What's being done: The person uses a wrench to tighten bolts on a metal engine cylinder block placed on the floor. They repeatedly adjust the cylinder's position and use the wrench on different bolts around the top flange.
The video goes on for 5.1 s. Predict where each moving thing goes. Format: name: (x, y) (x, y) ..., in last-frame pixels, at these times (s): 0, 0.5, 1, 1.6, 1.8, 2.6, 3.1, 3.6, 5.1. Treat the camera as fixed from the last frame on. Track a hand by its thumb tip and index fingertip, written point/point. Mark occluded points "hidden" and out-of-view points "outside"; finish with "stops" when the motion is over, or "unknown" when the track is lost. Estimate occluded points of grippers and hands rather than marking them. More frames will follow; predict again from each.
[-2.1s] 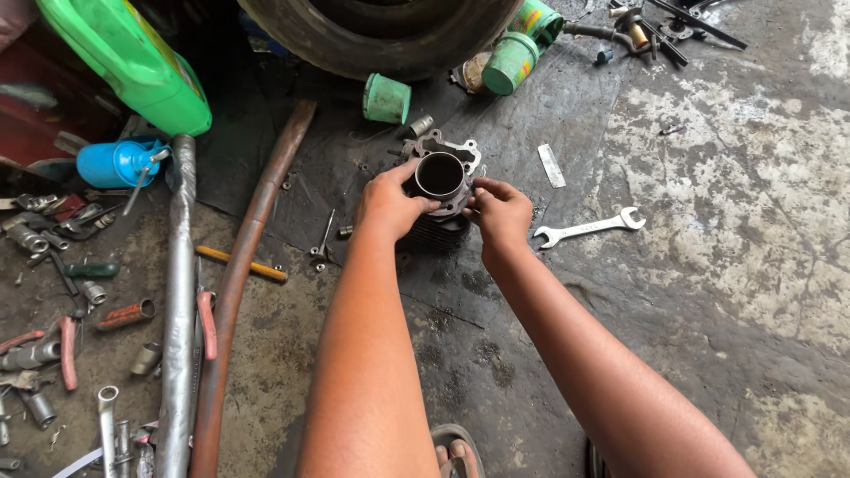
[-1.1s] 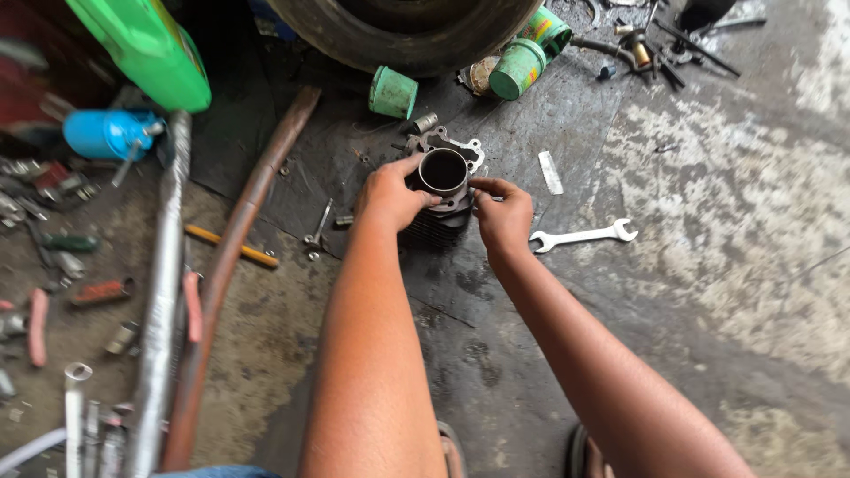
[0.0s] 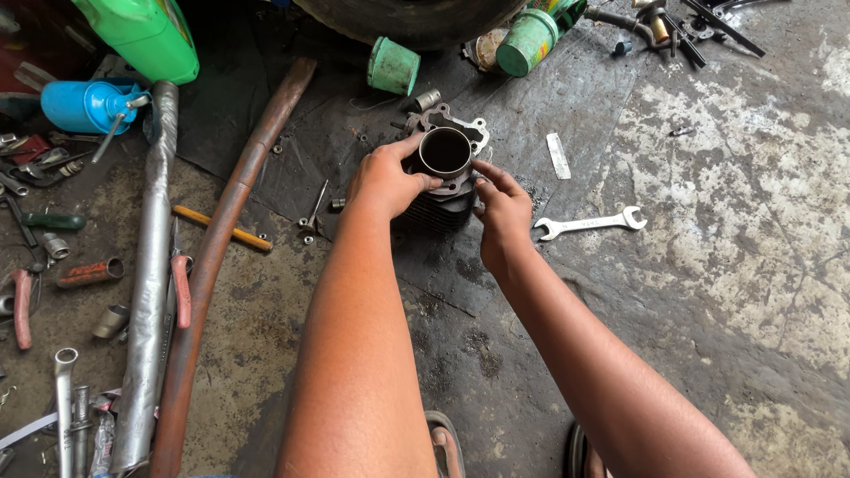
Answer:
left hand: (441, 185)/(423, 130) (436, 185)/(421, 131) (437, 188)/(424, 134) (437, 181)/(426, 129) (437, 181)/(422, 127) (433, 179)/(417, 126) (434, 178)/(418, 129) (441, 167)/(418, 119) (478, 158)/(469, 139)
right hand: (479, 182)/(475, 163) (472, 177)/(474, 168) (466, 179)/(468, 168) (458, 173)/(460, 182) (460, 175)/(462, 183) (462, 182)/(456, 173) (461, 179)/(455, 175) (494, 192)/(494, 178) (530, 167)/(526, 153)

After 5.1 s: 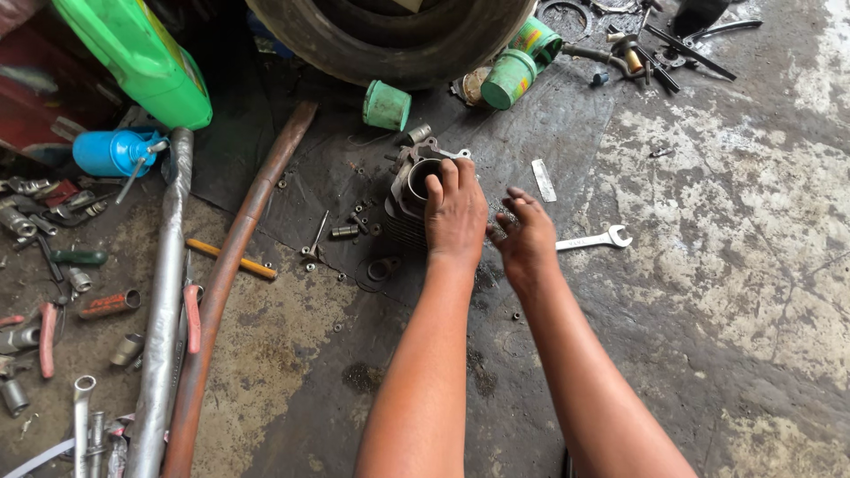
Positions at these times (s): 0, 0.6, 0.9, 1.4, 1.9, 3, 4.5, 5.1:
left hand: (465, 195)/(456, 177) (475, 191)/(465, 166) (471, 193)/(465, 167) (465, 192)/(460, 164) (464, 221)/(445, 204) (365, 201)/(334, 169) (406, 192)/(390, 174) (403, 197)/(392, 180)
right hand: (516, 201)/(512, 188) (552, 224)/(545, 212) (567, 220)/(560, 208) (565, 224)/(560, 212) (550, 226)/(546, 213) (565, 230)/(560, 218) (492, 205)/(499, 180) (457, 161)/(460, 155)

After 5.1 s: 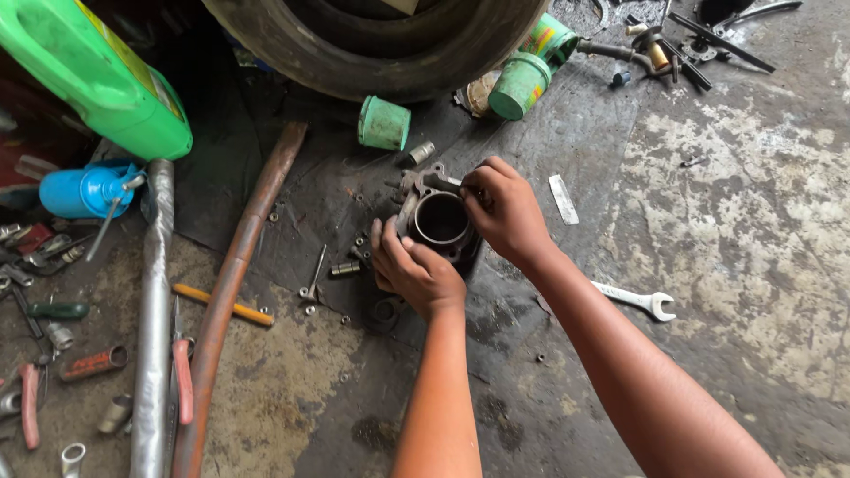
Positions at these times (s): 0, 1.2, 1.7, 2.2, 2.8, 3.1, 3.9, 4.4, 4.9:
left hand: (407, 239)/(393, 217) (406, 235)/(391, 213) (408, 235)/(393, 214) (408, 235)/(392, 215) (409, 236)/(394, 215) (405, 237)/(393, 215) (426, 232)/(376, 229) (367, 128)/(379, 126) (444, 234)/(398, 171)
right hand: (465, 195)/(468, 188) (460, 164)/(453, 159) (740, 65)/(823, 38) (473, 203)/(465, 194) (459, 196)/(457, 192) (548, 62)/(542, 74) (494, 161)/(466, 176) (536, 257)/(550, 254) (623, 313)/(618, 300)

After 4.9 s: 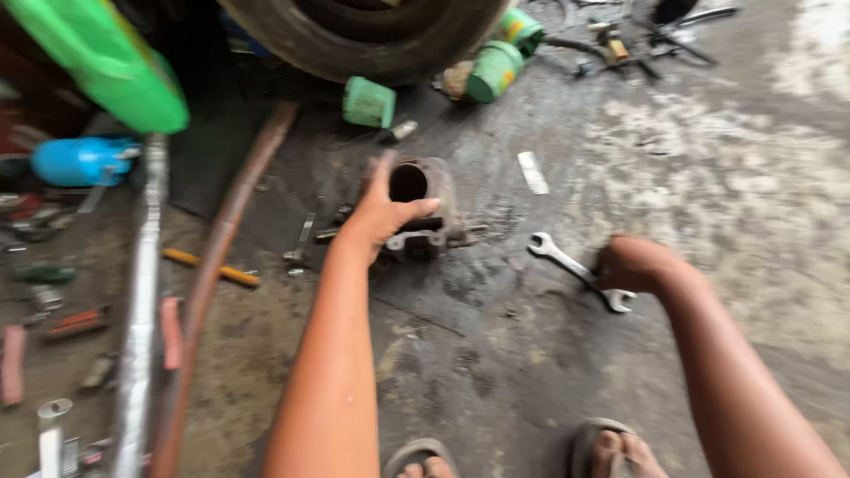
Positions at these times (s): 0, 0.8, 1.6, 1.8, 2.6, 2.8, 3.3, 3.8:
metal engine cylinder block: (417, 210) (428, 186) (422, 182) (422, 185) (423, 187) (420, 184) (424, 182) (426, 178)
silver open-end wrench: (580, 271) (557, 222) (492, 204) (515, 142) (501, 203) (515, 129) (485, 194) (491, 197)
left hand: (435, 206)/(393, 153) (439, 161)/(403, 135) (423, 167)/(401, 127) stops
right hand: (598, 288)/(595, 277) (556, 231)/(564, 236) (497, 206)/(507, 210) (509, 183)/(510, 187) (501, 198)/(512, 207) (519, 145)/(530, 162) (487, 204)/(496, 207) (487, 203)/(502, 206)

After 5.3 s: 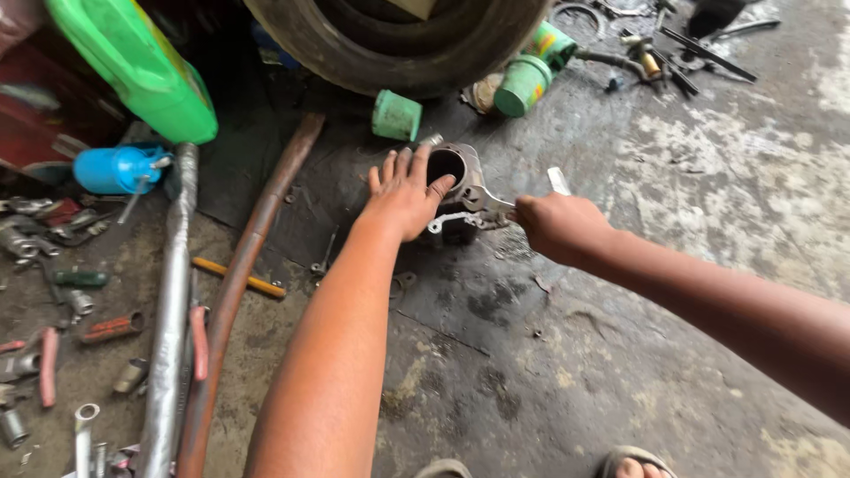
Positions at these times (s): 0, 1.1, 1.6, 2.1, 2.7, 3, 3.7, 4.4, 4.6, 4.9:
silver open-end wrench: (515, 210) (631, 220) (631, 220) (631, 220) (631, 220) (631, 220) (631, 220) (631, 220) (635, 225) (641, 208)
left hand: (449, 177)/(422, 142) (451, 173)/(424, 138) (452, 173)/(425, 138) (453, 173)/(426, 138) (454, 171)/(427, 137) (452, 170)/(426, 136) (451, 168)/(426, 135) (452, 172)/(424, 137) (454, 173)/(427, 132) (476, 170)/(437, 133)
right hand: (513, 217)/(526, 218) (527, 216)/(537, 218) (481, 195)/(492, 187) (483, 200)/(494, 191) (494, 181)/(496, 173) (481, 195)/(485, 186) (478, 190)/(486, 183) (661, 208)/(631, 181) (666, 227)/(657, 216) (662, 209)/(666, 199)

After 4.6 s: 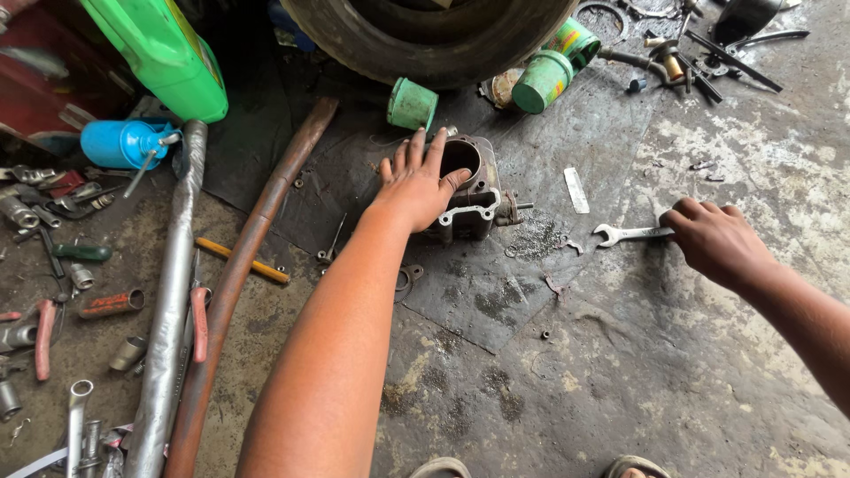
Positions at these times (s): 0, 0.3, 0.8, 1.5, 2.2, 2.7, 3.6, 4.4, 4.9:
metal engine cylinder block: (461, 187) (461, 183) (476, 211) (490, 200) stops
silver open-end wrench: (648, 232) (656, 216) (581, 172) (558, 222) (585, 202) (583, 190) (590, 155) (576, 192) (582, 184)
left hand: (467, 170)/(440, 127) (490, 168)/(451, 129) (489, 210)/(484, 154) (511, 187)/(471, 143) stops
right hand: (675, 235)/(666, 223) (673, 217)/(677, 207) (573, 179)/(571, 198) (549, 223)/(536, 248) (566, 202)/(553, 233) (578, 174)/(576, 208) (568, 170)/(566, 211) (570, 194)/(569, 229) (557, 189)/(560, 224)

